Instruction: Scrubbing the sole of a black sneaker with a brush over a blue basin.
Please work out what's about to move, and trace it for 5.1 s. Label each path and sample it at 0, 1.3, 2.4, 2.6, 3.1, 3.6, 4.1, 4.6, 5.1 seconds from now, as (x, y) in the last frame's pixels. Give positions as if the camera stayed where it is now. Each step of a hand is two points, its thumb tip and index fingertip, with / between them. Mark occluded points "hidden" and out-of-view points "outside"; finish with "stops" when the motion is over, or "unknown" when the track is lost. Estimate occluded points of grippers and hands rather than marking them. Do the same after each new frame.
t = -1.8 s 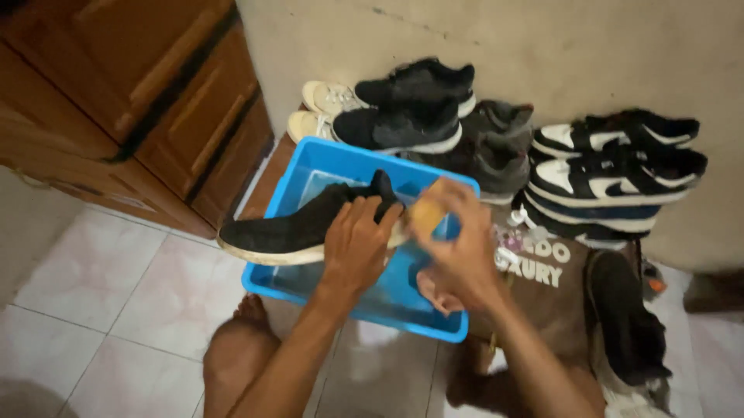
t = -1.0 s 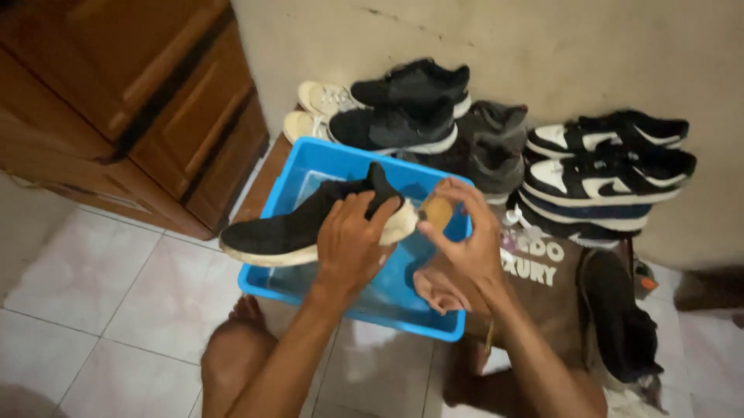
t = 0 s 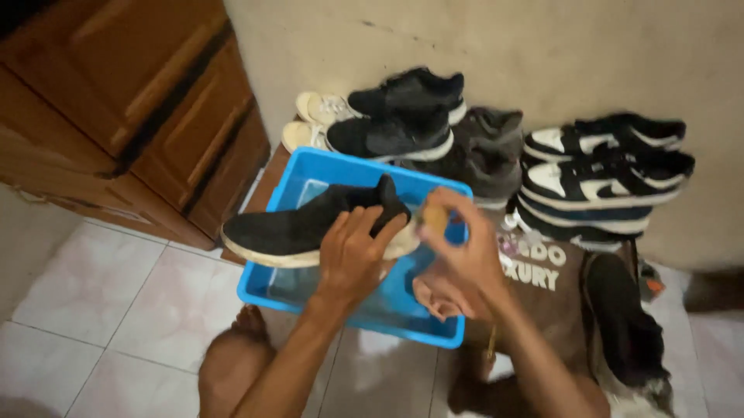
wooden scrub brush: (434, 218) (436, 210) (424, 235) (432, 219) (432, 216) (433, 209) (433, 209) (431, 215) (430, 223)
left hand: (395, 244)/(408, 215) (391, 231)/(405, 213) (392, 235)/(403, 214) (393, 232)/(405, 212) (391, 232)/(405, 211) (390, 227)/(405, 207) (392, 230)/(408, 208) (389, 231)/(405, 209) (392, 237)/(406, 213)
right hand: (417, 232)/(430, 200) (422, 220)/(430, 192) (404, 258)/(416, 220) (418, 234)/(427, 202) (417, 227)/(427, 196) (418, 224)/(430, 192) (418, 222)/(430, 190) (416, 224)/(427, 193) (419, 232)/(425, 202)

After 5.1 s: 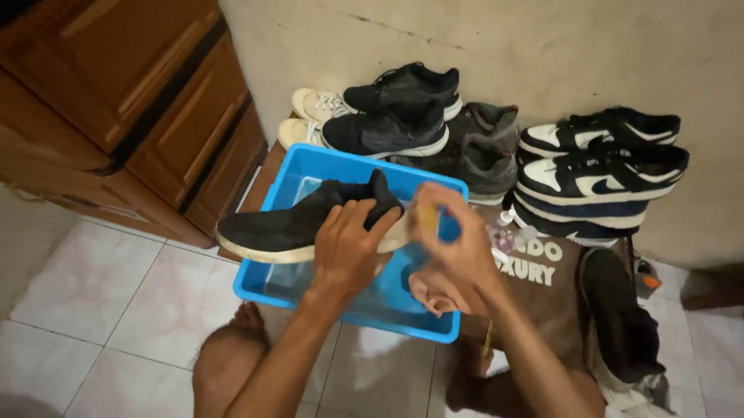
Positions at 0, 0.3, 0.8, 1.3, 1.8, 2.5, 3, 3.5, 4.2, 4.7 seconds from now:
wooden scrub brush: (424, 219) (426, 207) (428, 214) (433, 210) (408, 232) (422, 201) (422, 213) (424, 219) (416, 223) (430, 208)
left hand: (386, 234)/(400, 209) (385, 228)/(400, 203) (379, 228)/(390, 202) (364, 221)/(384, 192) (370, 230)/(388, 196) (367, 222)/(387, 196) (366, 230)/(384, 199) (371, 235)/(386, 201) (372, 240)/(390, 202) (376, 228)/(400, 204)
right hand: (413, 229)/(419, 198) (414, 220)/(423, 189) (410, 224)/(425, 193) (447, 193)/(430, 202) (384, 251)/(401, 208) (402, 217)/(422, 181) (399, 230)/(422, 195) (401, 239)/(419, 202) (392, 242)/(406, 196) (423, 215)/(424, 189)

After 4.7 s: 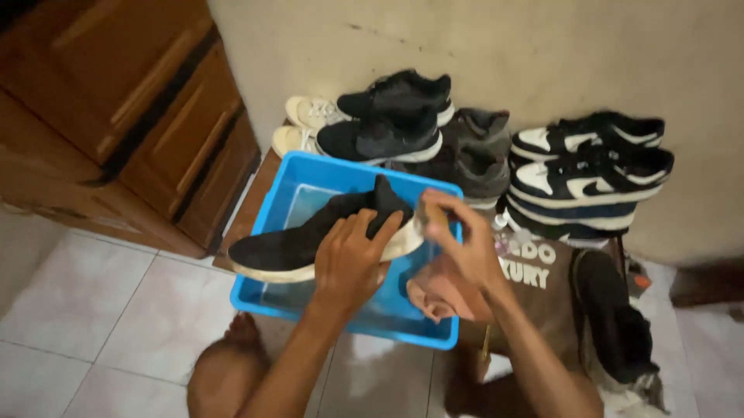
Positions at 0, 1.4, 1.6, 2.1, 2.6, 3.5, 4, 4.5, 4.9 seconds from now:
wooden scrub brush: (431, 217) (412, 233) (433, 213) (435, 206) (438, 210) (436, 214) (434, 212) (438, 212) (430, 227)
right hand: (424, 225)/(425, 198) (388, 262)/(402, 219) (410, 230)/(434, 192) (434, 219)/(436, 194) (431, 220)/(433, 196) (422, 227)/(430, 194) (423, 232)/(436, 201) (433, 222)/(440, 198) (416, 252)/(426, 210)

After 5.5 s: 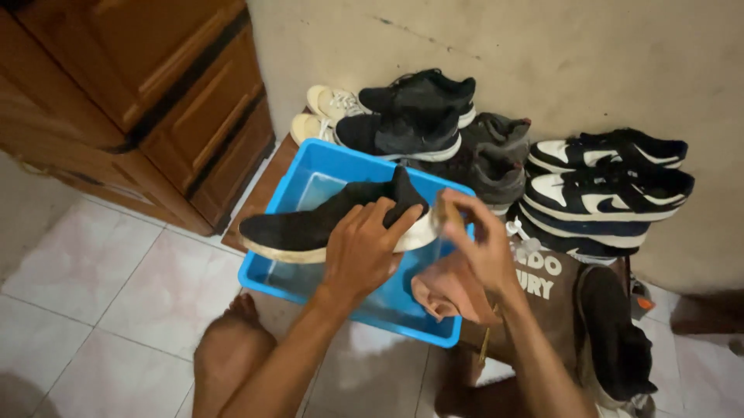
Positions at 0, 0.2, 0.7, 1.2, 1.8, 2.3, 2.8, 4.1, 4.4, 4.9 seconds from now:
wooden scrub brush: (448, 216) (448, 222) (443, 212) (437, 219) (423, 234) (446, 215) (446, 205) (456, 208) (454, 204) (449, 211)
right hand: (442, 228)/(445, 197) (433, 232)/(438, 201) (442, 220)/(442, 193) (422, 242)/(439, 198) (393, 269)/(414, 223) (427, 240)/(446, 201) (445, 214)/(442, 188) (444, 223)/(464, 190) (441, 221)/(460, 187) (441, 226)/(450, 192)

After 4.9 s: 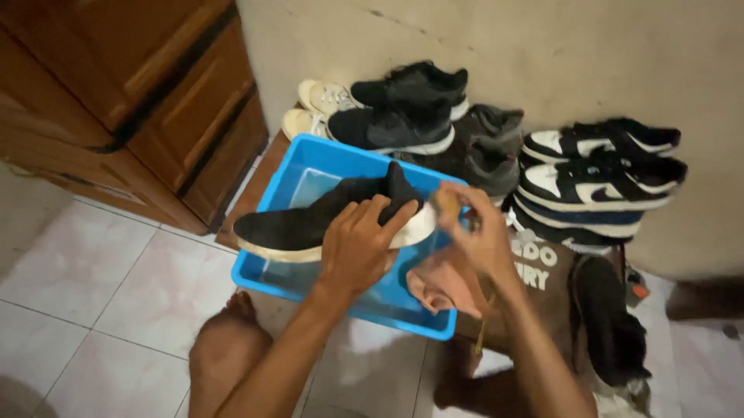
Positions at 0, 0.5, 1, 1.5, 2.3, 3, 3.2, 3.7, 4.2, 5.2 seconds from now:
wooden scrub brush: (445, 208) (443, 209) (445, 208) (433, 221) (444, 216) (445, 209) (445, 216) (445, 218) (445, 206) (440, 209)
right hand: (437, 222)/(447, 188) (445, 220)/(441, 190) (449, 222)/(440, 189) (420, 250)/(427, 199) (422, 237)/(446, 199) (437, 230)/(447, 191) (439, 244)/(445, 195) (444, 239)/(440, 196) (446, 218)/(441, 190) (418, 241)/(444, 195)

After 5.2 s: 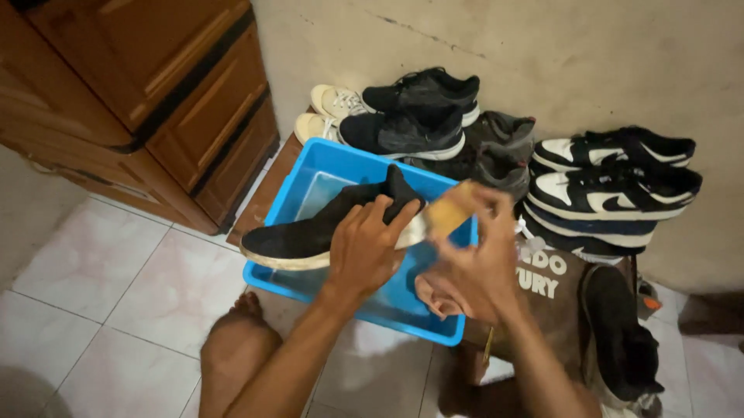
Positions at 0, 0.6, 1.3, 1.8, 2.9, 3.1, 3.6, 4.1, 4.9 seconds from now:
black sneaker with white sole: (331, 228) (333, 223) (331, 225) (336, 224) (347, 221) (345, 225) stops
wooden scrub brush: (449, 211) (458, 202) (446, 229) (448, 229) (456, 211) (456, 215) (456, 223) (457, 214) (461, 214)
left hand: (397, 233)/(423, 201) (394, 227)/(418, 193) (393, 232)/(417, 202) (398, 235)/(426, 207) (405, 240)/(432, 213) (404, 243)/(431, 215) (405, 247)/(433, 215) (403, 244)/(432, 211) (399, 232)/(429, 203)
right hand: (426, 243)/(452, 198) (439, 220)/(464, 184) (424, 258)/(441, 207) (434, 249)/(441, 205) (462, 224)/(453, 192) (456, 229)/(449, 194) (446, 247)/(449, 200) (445, 235)/(458, 191) (454, 231)/(463, 200)

